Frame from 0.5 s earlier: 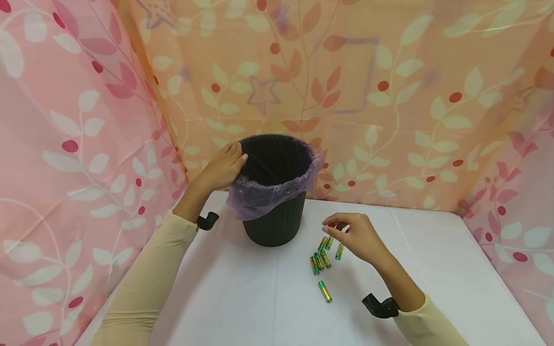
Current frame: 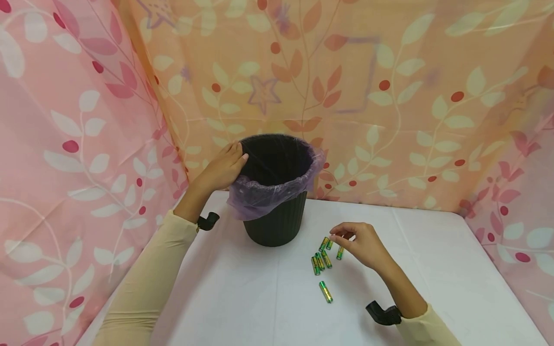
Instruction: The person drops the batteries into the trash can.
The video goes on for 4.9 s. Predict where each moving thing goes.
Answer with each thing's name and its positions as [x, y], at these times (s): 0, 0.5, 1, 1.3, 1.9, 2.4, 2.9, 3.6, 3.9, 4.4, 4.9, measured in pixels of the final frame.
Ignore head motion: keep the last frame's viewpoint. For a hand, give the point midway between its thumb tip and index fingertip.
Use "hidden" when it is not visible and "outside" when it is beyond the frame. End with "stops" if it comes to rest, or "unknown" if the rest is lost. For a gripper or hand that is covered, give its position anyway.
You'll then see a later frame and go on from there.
green and gold battery: [340, 252] [340, 252] [340, 252] [340, 252] [339, 253] [339, 251] [342, 250] [344, 249] [343, 246] [342, 239] [342, 236]
right hand: [330, 238] [338, 243] [342, 245] [342, 247] [340, 253] [341, 256] [344, 258] [348, 257] [347, 253] [346, 244] [344, 239]

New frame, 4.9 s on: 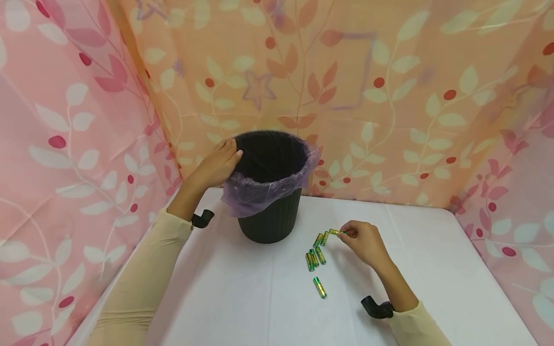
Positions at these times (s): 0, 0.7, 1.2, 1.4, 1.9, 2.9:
green and gold battery: [337, 233] [340, 217] [338, 196] [335, 187] [318, 170] [287, 161]
right hand: [339, 236] [340, 220] [339, 199] [336, 191] [320, 174] [286, 160]

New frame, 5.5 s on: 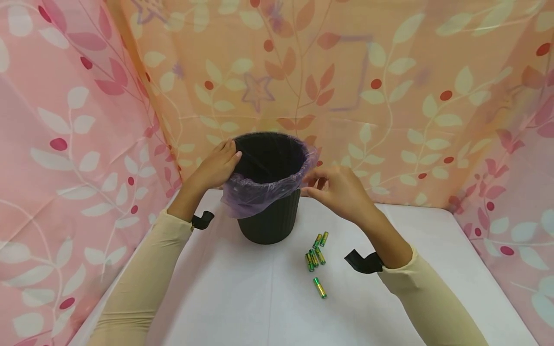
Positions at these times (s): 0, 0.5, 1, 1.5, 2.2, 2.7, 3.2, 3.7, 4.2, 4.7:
right hand: [302, 190] [311, 207] [317, 223] [321, 233] [327, 238] [329, 237] [327, 238] [325, 241] stops

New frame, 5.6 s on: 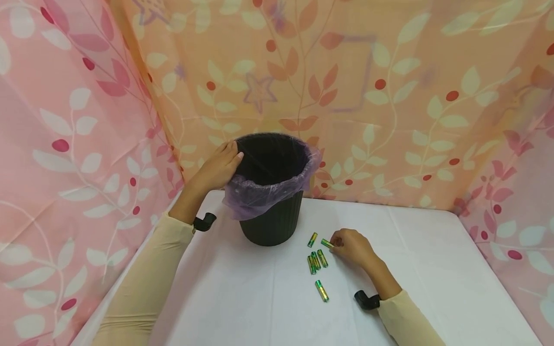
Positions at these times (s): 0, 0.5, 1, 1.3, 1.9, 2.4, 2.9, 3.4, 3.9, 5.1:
green and gold battery: [328, 244] [330, 244] [331, 240] [330, 237] [329, 232] [330, 231] [332, 228] [331, 226] [328, 214] [306, 168]
right hand: [331, 249] [334, 249] [335, 244] [333, 241] [331, 234] [331, 231] [334, 226] [333, 224] [329, 213] [305, 163]

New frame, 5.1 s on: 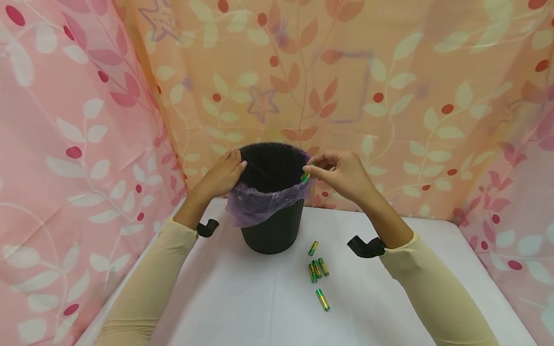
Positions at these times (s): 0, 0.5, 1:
green and gold battery: [307, 175] [294, 167] hidden
right hand: [306, 170] [291, 163] [282, 161]

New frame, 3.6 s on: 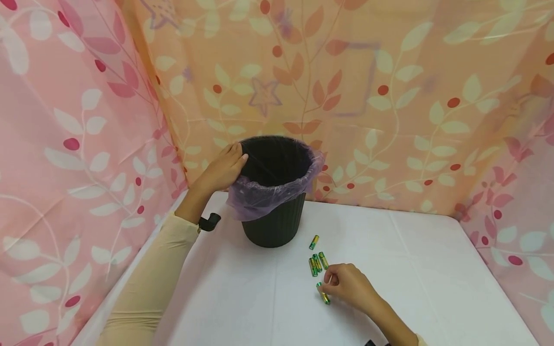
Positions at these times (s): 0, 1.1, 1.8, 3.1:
green and gold battery: [323, 293] [324, 290] [321, 256] [293, 162]
right hand: [322, 290] [324, 296] [319, 261] [291, 166]

